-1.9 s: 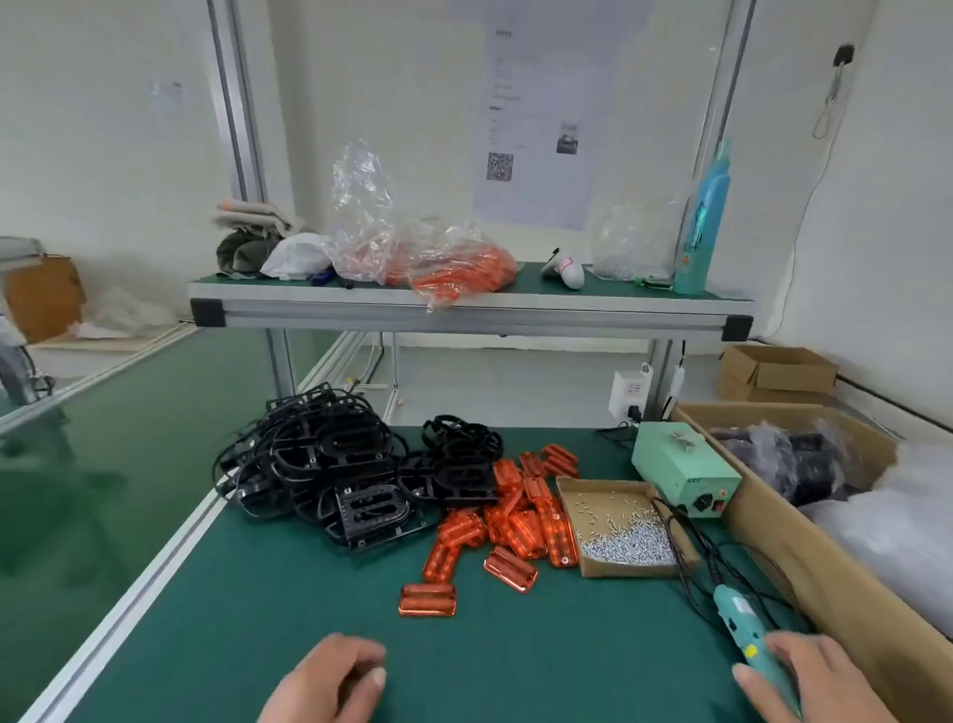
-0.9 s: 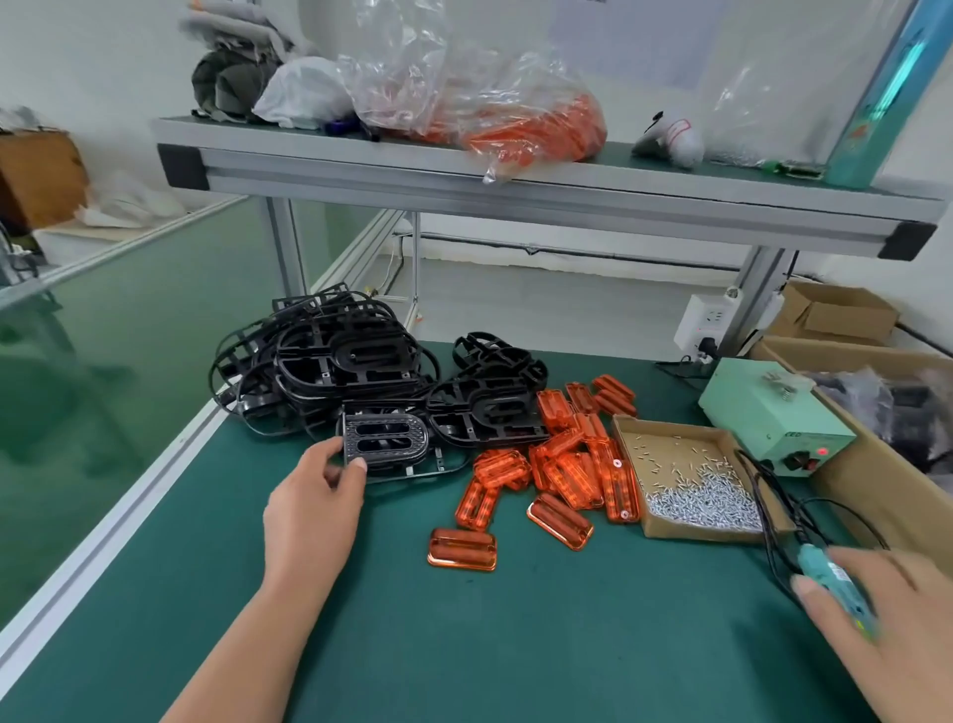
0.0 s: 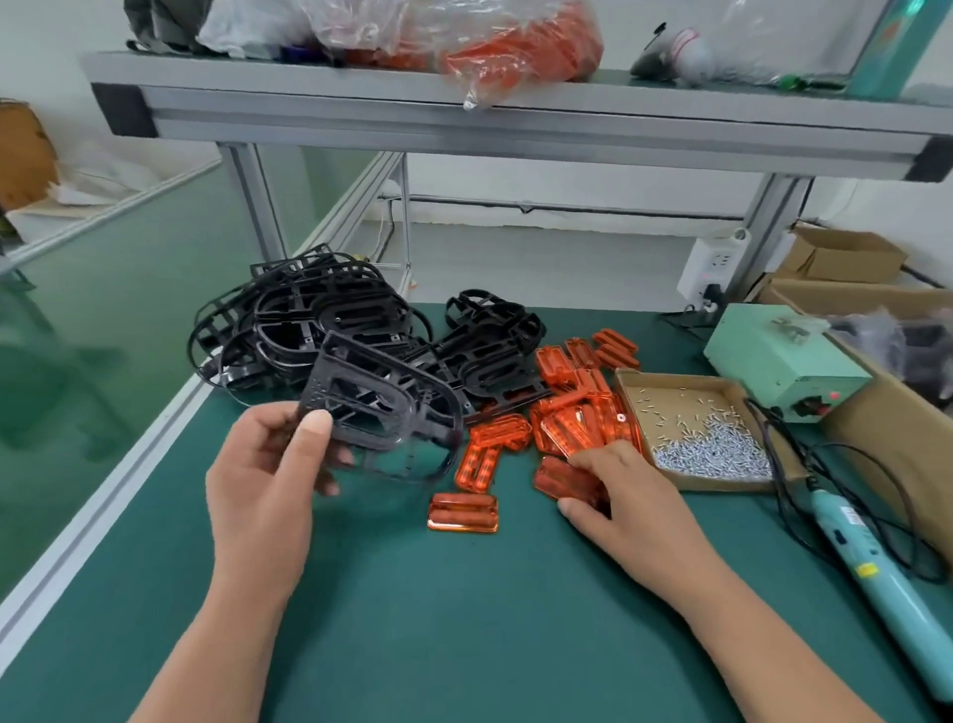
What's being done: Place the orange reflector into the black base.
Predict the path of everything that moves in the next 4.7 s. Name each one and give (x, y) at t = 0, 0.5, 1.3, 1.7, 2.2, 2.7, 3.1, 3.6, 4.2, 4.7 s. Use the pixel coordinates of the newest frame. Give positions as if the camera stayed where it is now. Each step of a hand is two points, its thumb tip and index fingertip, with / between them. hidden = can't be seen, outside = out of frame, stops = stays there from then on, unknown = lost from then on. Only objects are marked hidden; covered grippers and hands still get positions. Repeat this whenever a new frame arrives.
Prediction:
black plastic base: (381, 410) (595, 586) (588, 559) (591, 560) (590, 557) (588, 561) (589, 537) (577, 543) stops
orange reflector: (569, 480) (583, 478) (597, 553) (597, 558) (599, 557) (603, 578) (611, 558) (598, 563) (600, 560) (623, 529)
left hand: (315, 414)/(311, 419) (587, 642)/(590, 649) (585, 643)/(575, 584) (588, 636)/(564, 536) (585, 634)/(580, 560) (568, 560)/(540, 483) (566, 557)/(512, 440) (551, 546)/(522, 447) (559, 549)/(543, 463) (551, 549)/(524, 442)
right hand: (561, 503)/(564, 459) (588, 490)/(576, 480) (623, 607)/(602, 567) (618, 617)/(601, 575) (616, 611)/(599, 577) (592, 561)/(620, 477) (600, 551)/(625, 461) (598, 568)/(589, 509) (589, 594)/(585, 522) (640, 531)/(627, 489)

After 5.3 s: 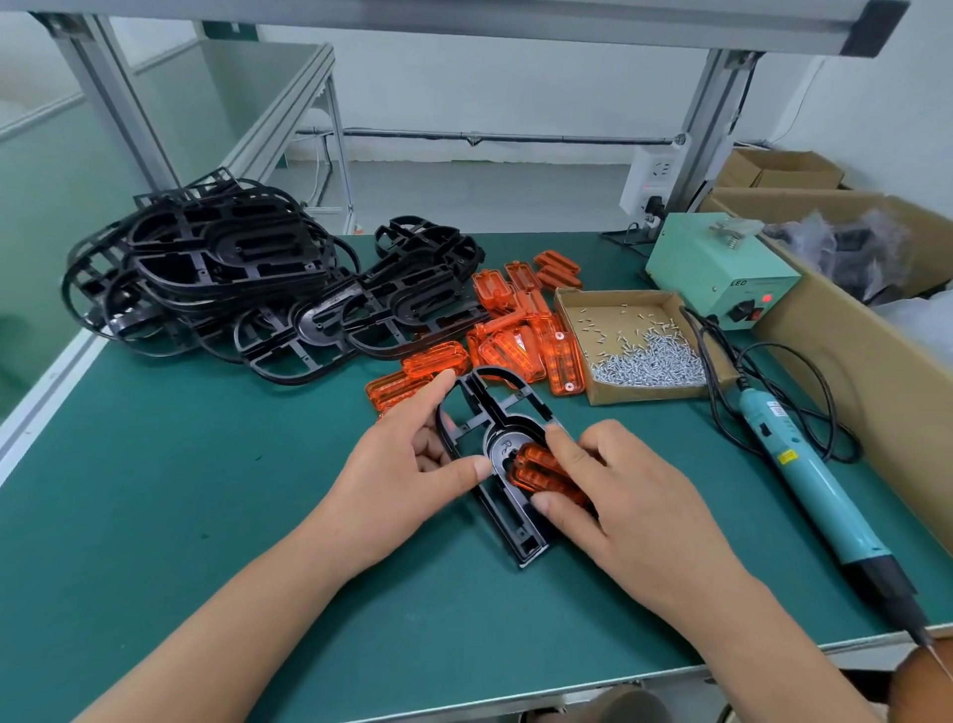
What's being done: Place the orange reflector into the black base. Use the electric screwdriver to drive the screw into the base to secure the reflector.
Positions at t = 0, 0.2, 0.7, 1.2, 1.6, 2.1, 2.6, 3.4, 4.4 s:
black plastic base: (511, 464) (512, 465) (509, 465) (516, 469) (526, 484) (543, 492) stops
orange reflector: (546, 474) (556, 464) (531, 479) (534, 489) (548, 503) stops
teal electric screwdriver: (820, 493) (820, 493) (820, 493) (820, 493) (820, 493) (817, 481) (845, 432) (744, 369) (744, 368)
left hand: (489, 469)/(453, 365) (490, 470)/(450, 365) (488, 473)/(455, 368) (489, 474)/(458, 372) (492, 469)/(463, 382) (497, 467)/(482, 400) (649, 341)/(641, 331) (626, 348)/(642, 347) (639, 365)/(624, 358)
right hand: (544, 490)/(552, 428) (577, 452)/(565, 422) (553, 459)/(550, 449) (526, 455)/(540, 396) (567, 447)/(577, 403) (766, 486)/(812, 458) (836, 406)/(786, 412) (742, 347)/(699, 345) (744, 348)/(705, 344)

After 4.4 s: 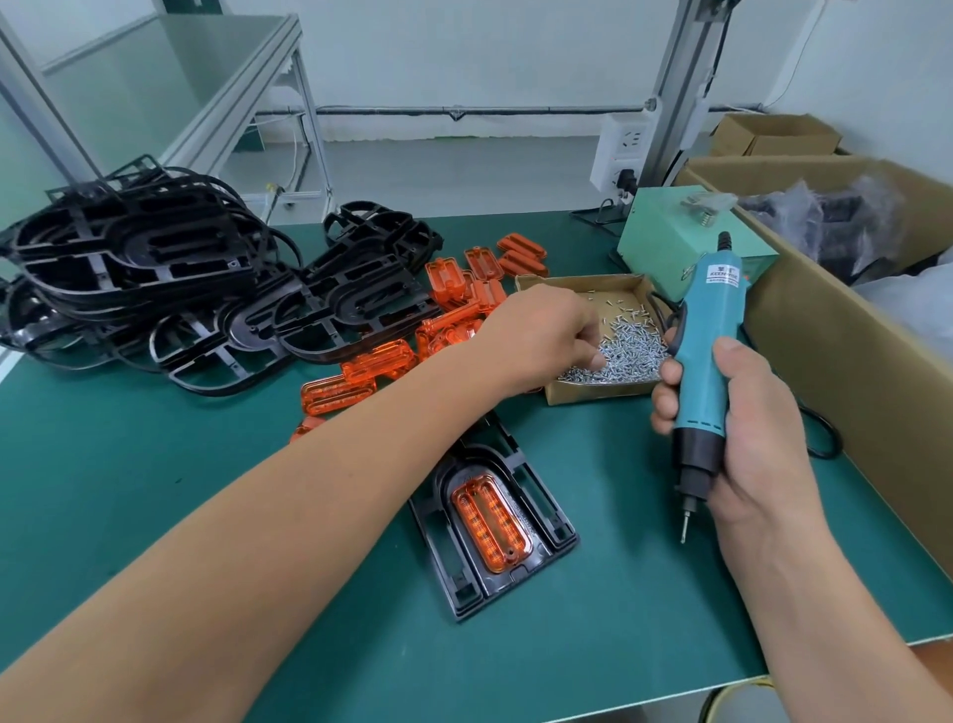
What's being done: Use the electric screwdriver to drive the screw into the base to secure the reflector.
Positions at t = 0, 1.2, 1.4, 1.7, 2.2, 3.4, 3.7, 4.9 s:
teal electric screwdriver: (706, 365) (675, 294) (672, 293) (676, 294) (675, 299) (690, 296) (679, 295) (591, 311)
small silver screw: hidden (502, 374) (501, 378) (502, 380) (502, 387) (502, 389) (505, 388) (487, 476)
left hand: (602, 360)/(586, 351) (486, 382)/(489, 376) (483, 381)/(487, 371) (489, 384)/(490, 374) (493, 394)/(492, 382) (492, 394)/(496, 381) (490, 395)/(489, 379) (450, 391)/(452, 377)
right hand: (708, 341)/(667, 338) (663, 242)/(659, 261) (658, 245)/(657, 259) (664, 249)/(661, 261) (661, 253)/(658, 265) (667, 256)/(665, 266) (660, 255)/(654, 268) (548, 307)/(557, 304)

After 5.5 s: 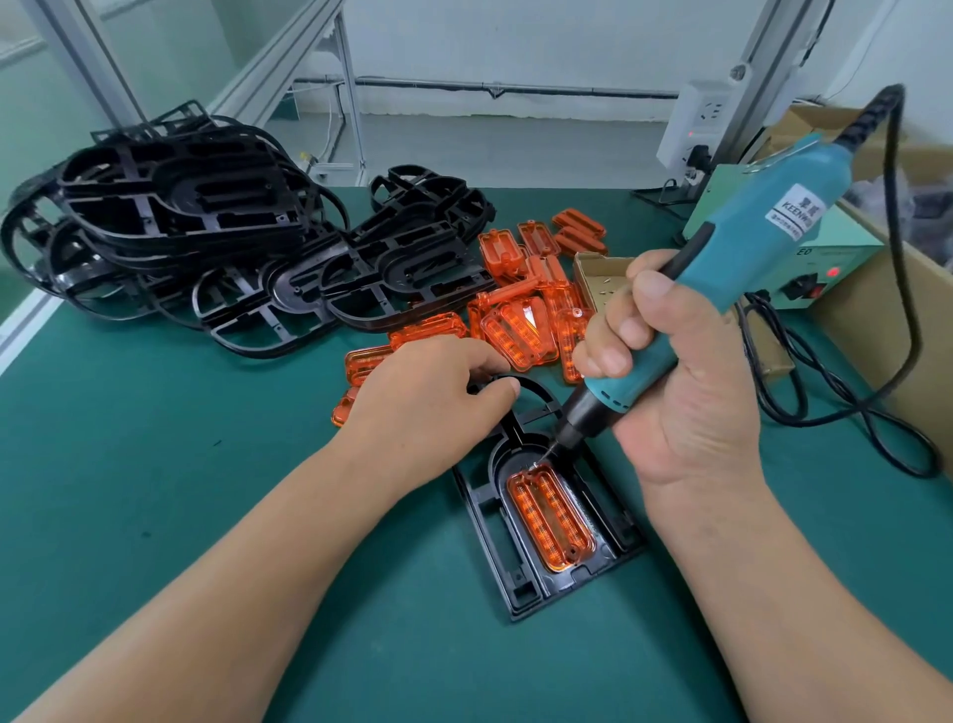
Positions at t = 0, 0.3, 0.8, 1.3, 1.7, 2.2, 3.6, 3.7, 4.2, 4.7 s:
teal electric screwdriver: (706, 283) (704, 279) (638, 258) (862, 259) (946, 290) (901, 298) (847, 283) (849, 283) (854, 282) (814, 302)
small silver screw: hidden hidden hidden hidden hidden hidden (633, 350) (635, 349) (631, 351) (639, 368)
left hand: (512, 372)/(513, 374) (512, 373)/(514, 379) (517, 375)/(506, 404) (515, 360)/(516, 359) (660, 338)/(641, 338) (643, 328)/(642, 338) (593, 373)/(605, 356) (596, 372)/(611, 354) (591, 374)/(606, 353) (596, 377)/(615, 345)
right hand: (628, 285)/(638, 282) (611, 292)/(622, 282) (526, 317)/(551, 306) (821, 215)/(793, 212) (941, 232)/(936, 241) (911, 234)/(911, 253) (820, 232)/(818, 241) (821, 233)/(815, 243) (816, 228)/(817, 242) (795, 242)/(791, 265)

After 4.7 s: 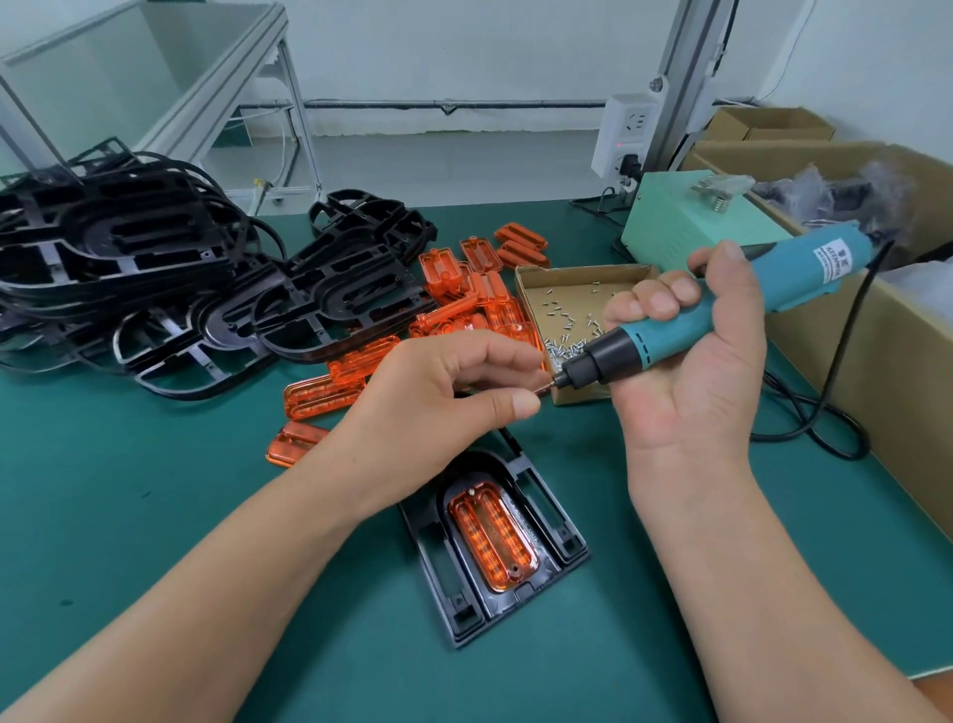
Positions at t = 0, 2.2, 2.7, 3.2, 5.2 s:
black plastic base: (490, 529) (487, 535) (485, 529) (494, 534) outside
teal electric screwdriver: (722, 306) (536, 375) (586, 343) (653, 301) (690, 369)
small silver screw: (541, 391) hidden (503, 589) (503, 589) hidden
left hand: (527, 394)/(541, 361) (490, 400)/(463, 417) (512, 412)/(469, 444) (522, 425)/(501, 439) (17, 305)/(22, 346)
right hand: (699, 250)/(697, 271) (458, 476)/(462, 451) unknown

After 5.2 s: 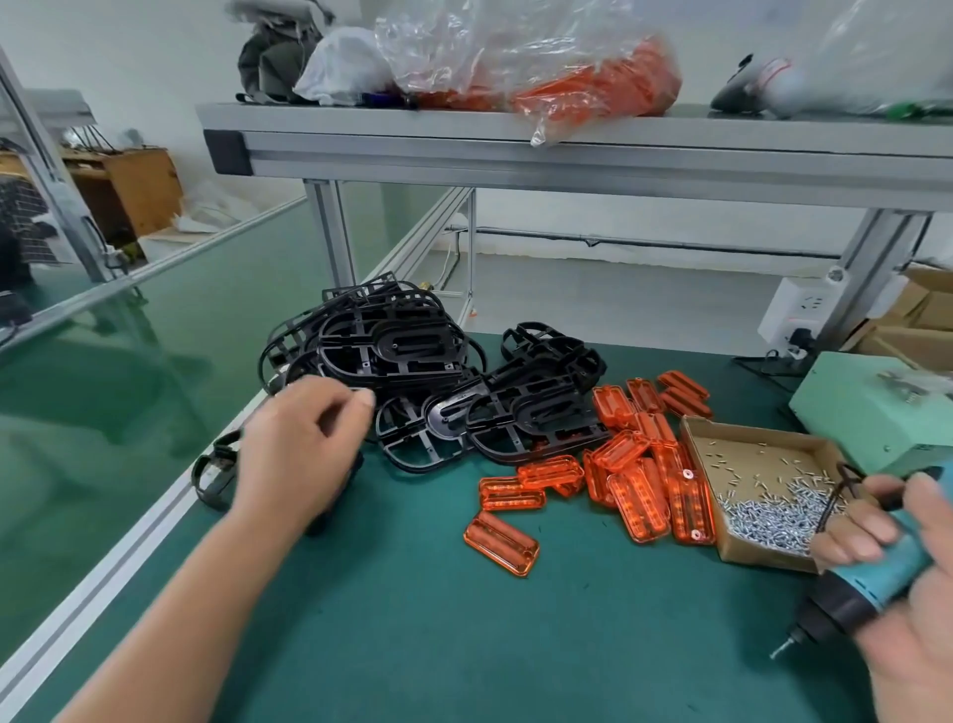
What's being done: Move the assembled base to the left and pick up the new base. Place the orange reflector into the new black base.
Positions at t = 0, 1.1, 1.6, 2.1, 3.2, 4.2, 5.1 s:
teal electric screwdriver: (890, 566) (880, 586) (859, 634) (870, 633) (893, 678) (893, 678) (874, 659)
black plastic base: (536, 416) (631, 584) (628, 661) (590, 665) (591, 690) (590, 683) (588, 678)
orange reflector: (637, 501) (637, 501) (637, 501) (637, 501) (634, 645) (611, 669) (622, 679)
left hand: (363, 393)/(353, 418) (554, 601)/(559, 597) (524, 630)/(527, 626) (495, 692)/(501, 662) outside/(598, 564) outside/(603, 573) (608, 600)/(610, 560)
right hand: (843, 496)/(760, 476) (813, 605)/(824, 547) (811, 654)/(850, 638) (819, 646)/(838, 607) (665, 670)/(643, 625) (628, 702)/(627, 708) (830, 671)/(850, 623)

